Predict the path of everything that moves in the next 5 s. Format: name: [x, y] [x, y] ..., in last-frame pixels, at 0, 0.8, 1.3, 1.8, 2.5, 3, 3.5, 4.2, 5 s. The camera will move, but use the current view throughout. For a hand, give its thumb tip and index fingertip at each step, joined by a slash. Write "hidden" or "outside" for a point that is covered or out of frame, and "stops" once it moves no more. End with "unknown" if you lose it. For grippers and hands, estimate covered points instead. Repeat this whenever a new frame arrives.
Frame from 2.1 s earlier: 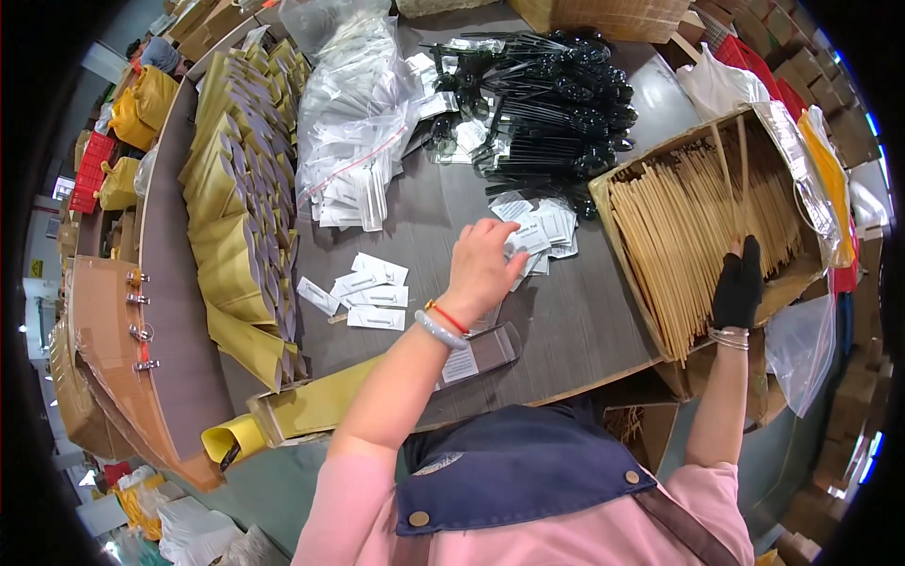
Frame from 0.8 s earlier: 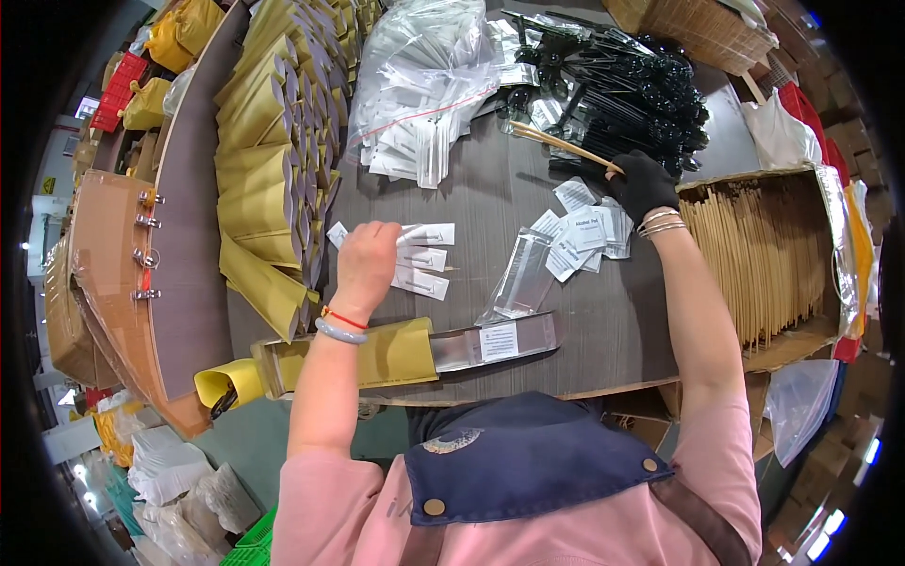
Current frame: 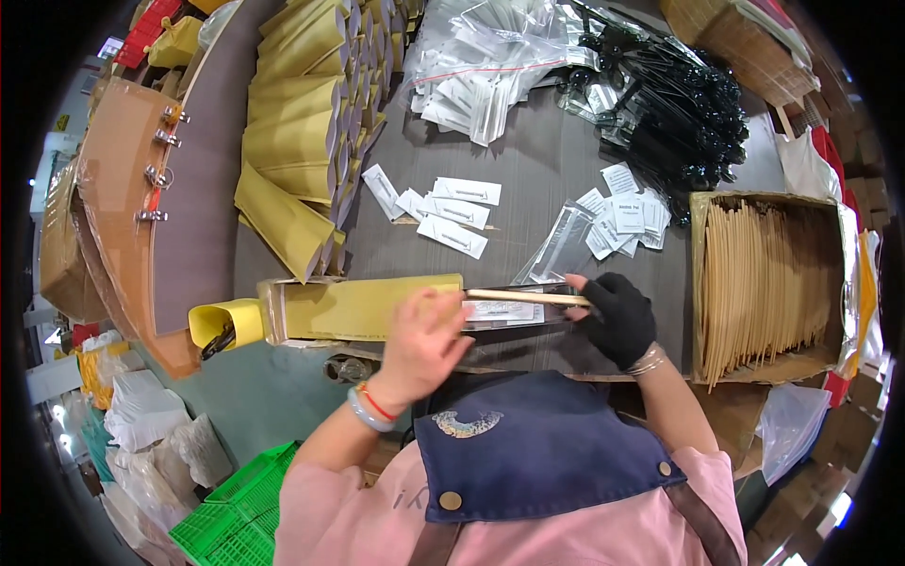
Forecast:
metal scoop tray: [520, 307] [520, 307] [571, 301] [553, 294] [507, 307] [529, 307] stops
yellow paper sleeve: [371, 307] [414, 304] [419, 307] [287, 188] stops
pair of wooden chopsticks: hidden hidden hidden hidden hidden hidden [790, 261] [626, 152] [599, 194]
small white square sachet: hidden hidden hidden hidden hidden [631, 213] [631, 213] [627, 214] [553, 288]
white toothpick packet: [452, 236] [452, 236] [452, 236] [452, 236] [462, 237] [538, 233] [564, 220] [539, 314] [539, 314]
clear plastic packet: [559, 243] [559, 243] [559, 243] [559, 243] [559, 243] [559, 243] [560, 222] [517, 310] [517, 310]
left hand: [463, 347]/[471, 308] [503, 332]/[515, 276] [501, 318]/[523, 309] [450, 300]/[413, 248] [452, 254]/[447, 219] [520, 235]/[516, 234] [550, 232]/[542, 210] [614, 239]/[617, 207] [543, 276]/[543, 266]
right hand: [578, 314]/[569, 281] [543, 318]/[549, 305] [537, 334]/[543, 290] [570, 329]/[587, 279] [504, 329]/[506, 276] [761, 313]/[768, 312] [777, 313]/[775, 317] [654, 198]/[659, 192] [644, 237]/[647, 230]

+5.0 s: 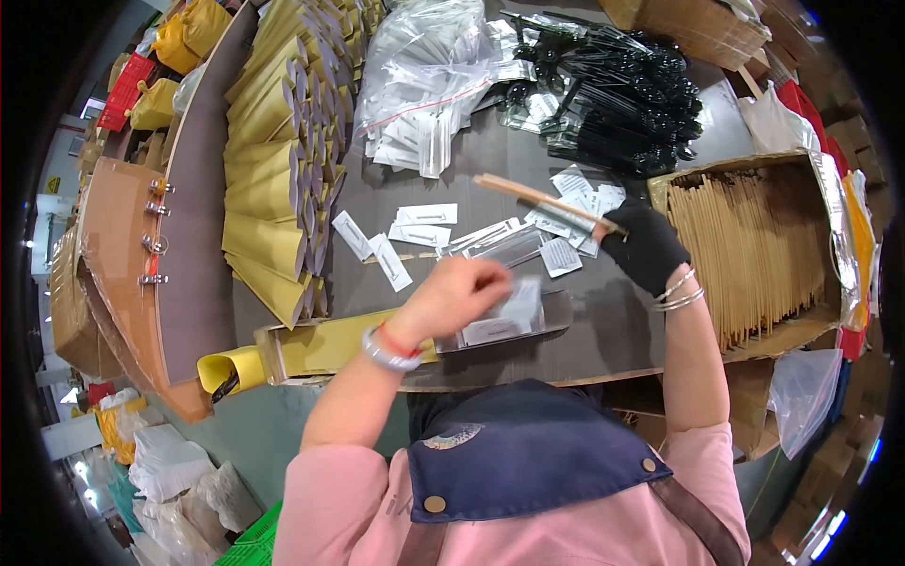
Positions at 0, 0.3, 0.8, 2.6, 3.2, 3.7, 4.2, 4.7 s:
metal scoop tray: [509, 321] [509, 321] [509, 321] [485, 325] [512, 322] stops
yellow paper sleeve: [351, 344] [351, 344] [351, 345] [259, 238] stops
yellow paper sleeve: hidden hidden hidden [328, 348] [349, 339] stops
pair of wooden chopsticks: [546, 202] [483, 290] [504, 329] hidden hidden hidden hidden hidden
black plastic spoon: [566, 219] [488, 307] [484, 314] hidden hidden hidden hidden hidden
small white square sachet: [520, 301] [507, 326] [507, 326] hidden hidden hidden hidden hidden
white toothpick packet: [420, 235] [420, 235] [420, 235] [420, 235] [426, 225] [509, 252] [576, 218] [561, 226]
white toothpick packet: [427, 214] [427, 214] [427, 214] [427, 214] [430, 200] [424, 240] stops
clear plastic packet: [506, 250] [506, 250] [506, 250] [506, 250] [506, 250] [517, 249] [585, 215] [571, 221]
left hand: [501, 293]/[502, 283] [473, 360]/[480, 333] [435, 362]/[422, 311] [442, 336]/[398, 293] [425, 218]/[422, 215] [499, 262]/[491, 240] [559, 236]/[559, 214] [535, 239]/[539, 215]
right hand: [598, 234]/[602, 227] [535, 310]/[540, 304] [558, 327]/[544, 304] [486, 351]/[483, 304] [749, 288]/[757, 280] [749, 289]/[755, 285] [752, 291]/[760, 280] [642, 193]/[638, 175]

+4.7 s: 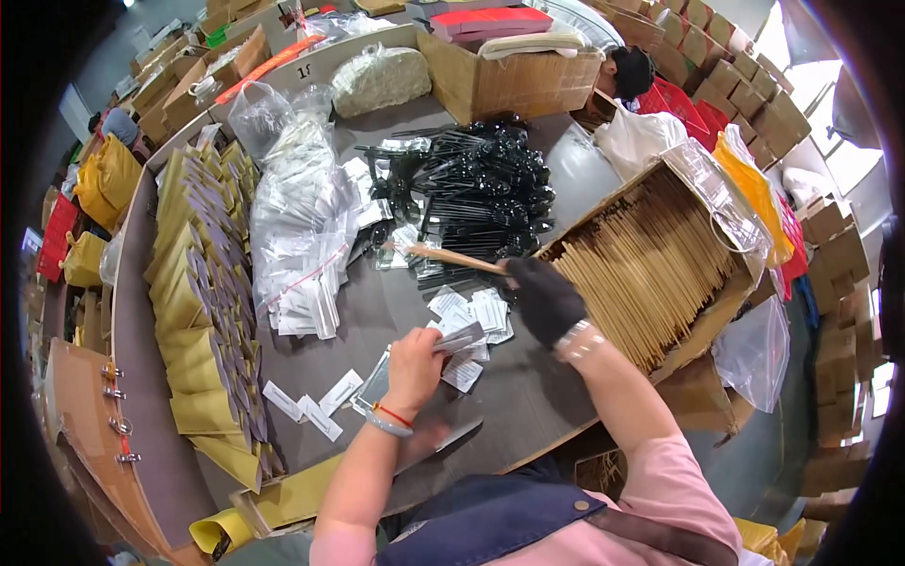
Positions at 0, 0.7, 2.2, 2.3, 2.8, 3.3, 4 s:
pair of wooden chopsticks: [461, 260] [430, 268] [352, 366] [358, 367] [420, 315] [470, 297] [455, 270]
black plastic spoon: hidden [448, 278] [366, 391] [365, 386] [394, 368] [426, 367] [418, 369]
white toothpick packet: [455, 341] [439, 436] hidden hidden hidden hidden hidden
clear plastic packet: [458, 338] [441, 434] hidden hidden hidden hidden hidden
left hand: [441, 357]/[437, 336] [423, 460]/[421, 433] [305, 397]/[313, 399] [308, 392]/[315, 394] [347, 390]/[353, 393] [386, 392]/[391, 399] [385, 412]/[386, 406]
right hand: [516, 286]/[507, 271] [470, 260]/[469, 255] [405, 386]/[385, 359] [411, 382]/[386, 355] [435, 353]/[414, 345] [468, 323]/[435, 346] [455, 325]/[428, 331]

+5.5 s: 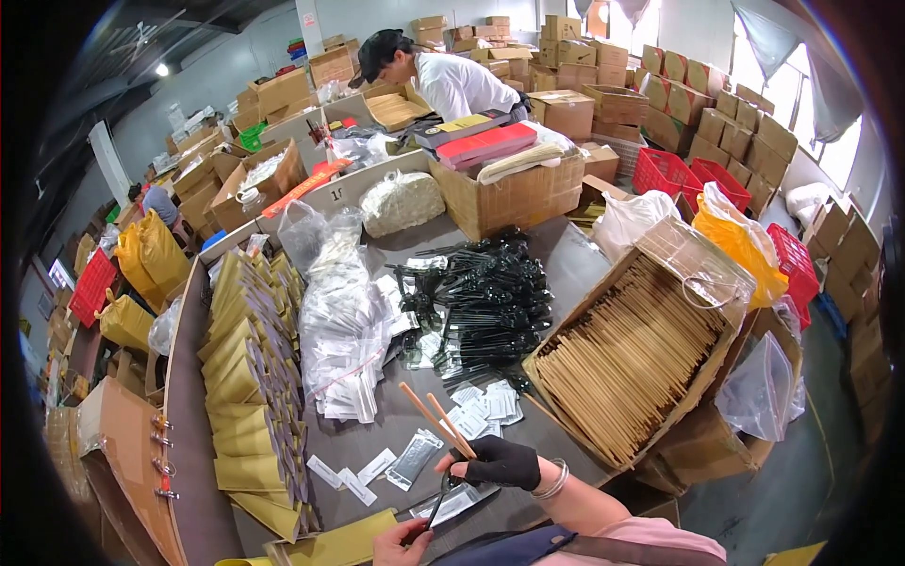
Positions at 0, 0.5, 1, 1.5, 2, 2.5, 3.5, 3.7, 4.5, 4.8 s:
pair of wooden chopsticks: [438, 420] [448, 426] [465, 428] [461, 441] [492, 418] [534, 402] [467, 407] [470, 419] [452, 509] [455, 507]
black plastic spoon: [438, 501] [431, 507] [431, 512] [433, 520] [426, 502] [412, 502] stops
left hand: [428, 533]/[426, 521] [419, 533]/[412, 516] [421, 536]/[416, 526] [414, 539]/[409, 532] [449, 542]/[441, 526] [439, 543]/[432, 523] [422, 515]/[419, 508] [425, 515]/[421, 510] [422, 544]/[401, 510] [439, 532]/[420, 498]
right hand: [452, 471]/[438, 470] [462, 477]/[447, 471] [476, 484]/[464, 472] [478, 490]/[476, 487] [498, 465]/[498, 464] [523, 430]/[521, 429] [490, 438]/[493, 430] [493, 450]/[493, 445] [494, 487]/[473, 483] [478, 498]/[471, 492]

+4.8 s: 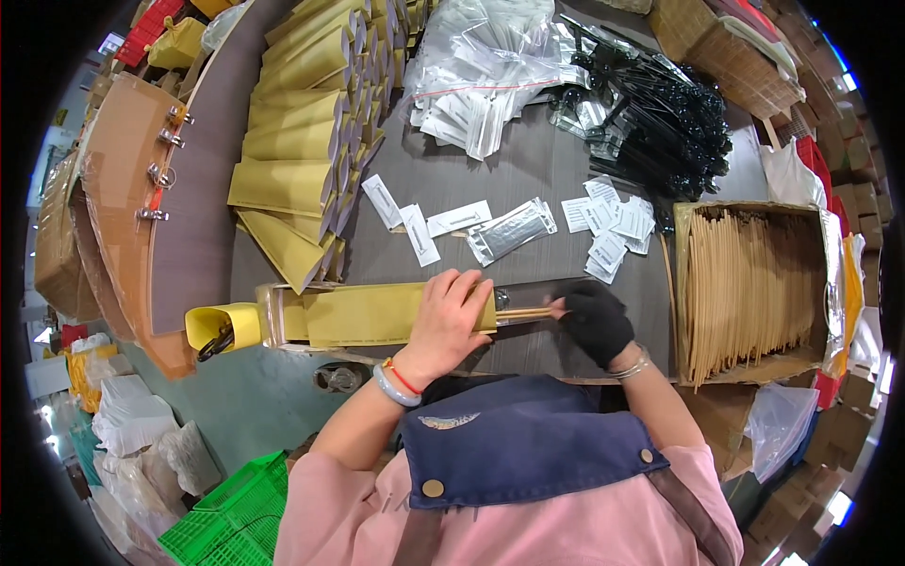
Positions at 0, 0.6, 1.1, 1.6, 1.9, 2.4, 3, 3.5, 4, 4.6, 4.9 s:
metal scoop tray: [532, 301] [538, 302] [557, 312] stops
yellow paper sleeve: [396, 313] [386, 300] [407, 334] [382, 358] [391, 361] [391, 327] [411, 311] [381, 278] [382, 281] [471, 266] [481, 277]
single wooden chopstick: hidden hidden hidden hidden hidden hidden hidden [545, 290] [577, 307] [615, 483] hidden
left hand: [486, 336]/[493, 285] [462, 326]/[486, 299] [405, 371]/[427, 318] [380, 392]/[388, 316] [389, 392]/[407, 314] [391, 356]/[412, 286] [474, 323]/[501, 276] [436, 279]/[463, 228] [420, 282]/[453, 231] [485, 285]/[545, 230] [487, 294]/[548, 237]
right hand: [551, 317]/[549, 306] [545, 333]/[557, 284] [483, 354]/[467, 322] [422, 390]/[416, 377] [428, 380]/[428, 369] [428, 360]/[426, 354] [521, 353]/[523, 345] [603, 297]/[594, 292] [664, 323]/[655, 322] [601, 517]/[598, 517] [707, 373]/[714, 369]

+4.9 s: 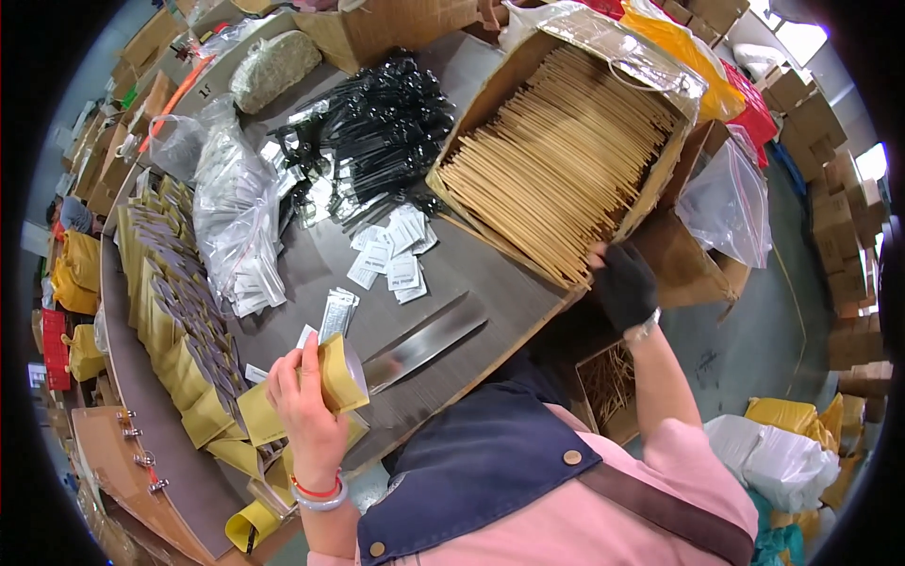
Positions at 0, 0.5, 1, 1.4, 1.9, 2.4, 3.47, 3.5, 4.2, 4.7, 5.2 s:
metal scoop tray: [423, 344] [423, 344] [423, 344] [423, 344] [408, 364] [417, 361] [381, 391] [380, 392] [389, 378] stops
yellow paper sleeve: [304, 392] [289, 408] [286, 394] [279, 404] [195, 437] [207, 439] stops
yellow paper sleeve: [334, 441] [334, 441] [334, 441] [334, 441] [334, 441] [312, 457] [310, 448] [309, 448] [307, 457] stops
single wooden chopstick: hidden hidden [418, 324] [382, 353] hidden hidden hidden hidden hidden hidden hidden
pair of wooden chopsticks: hidden hidden hidden hidden hidden hidden hidden hidden hidden [502, 138] [386, 180]
white toothpick packet: [298, 350] [298, 350] [298, 350] [298, 350] [298, 350] [298, 350] [298, 350] [298, 350] [321, 344] [374, 353] [406, 378]
clear plastic packet: [337, 316] [337, 316] [337, 316] [337, 316] [337, 316] [337, 316] [337, 316] [337, 316] [337, 316] [376, 344] [406, 372]
left hand: [325, 396]/[308, 336] [316, 420]/[287, 358] [313, 392]/[273, 341] [319, 399]/[296, 350] [218, 437]/[191, 408] [377, 414]/[337, 393] [358, 405]/[318, 393] [354, 403]/[316, 390] [351, 339]/[329, 332] [377, 369]/[359, 352] [415, 289]/[403, 262]
right hand: [594, 261]/[598, 250] [576, 213]/[583, 212] [515, 266]/[500, 264] [454, 320]/[429, 309] [414, 357]/[388, 313] [442, 369]/[419, 330] [390, 411]/[362, 378] [384, 413]/[353, 381] [596, 177]/[603, 175] [516, 171]/[518, 159] [430, 177]/[431, 168]

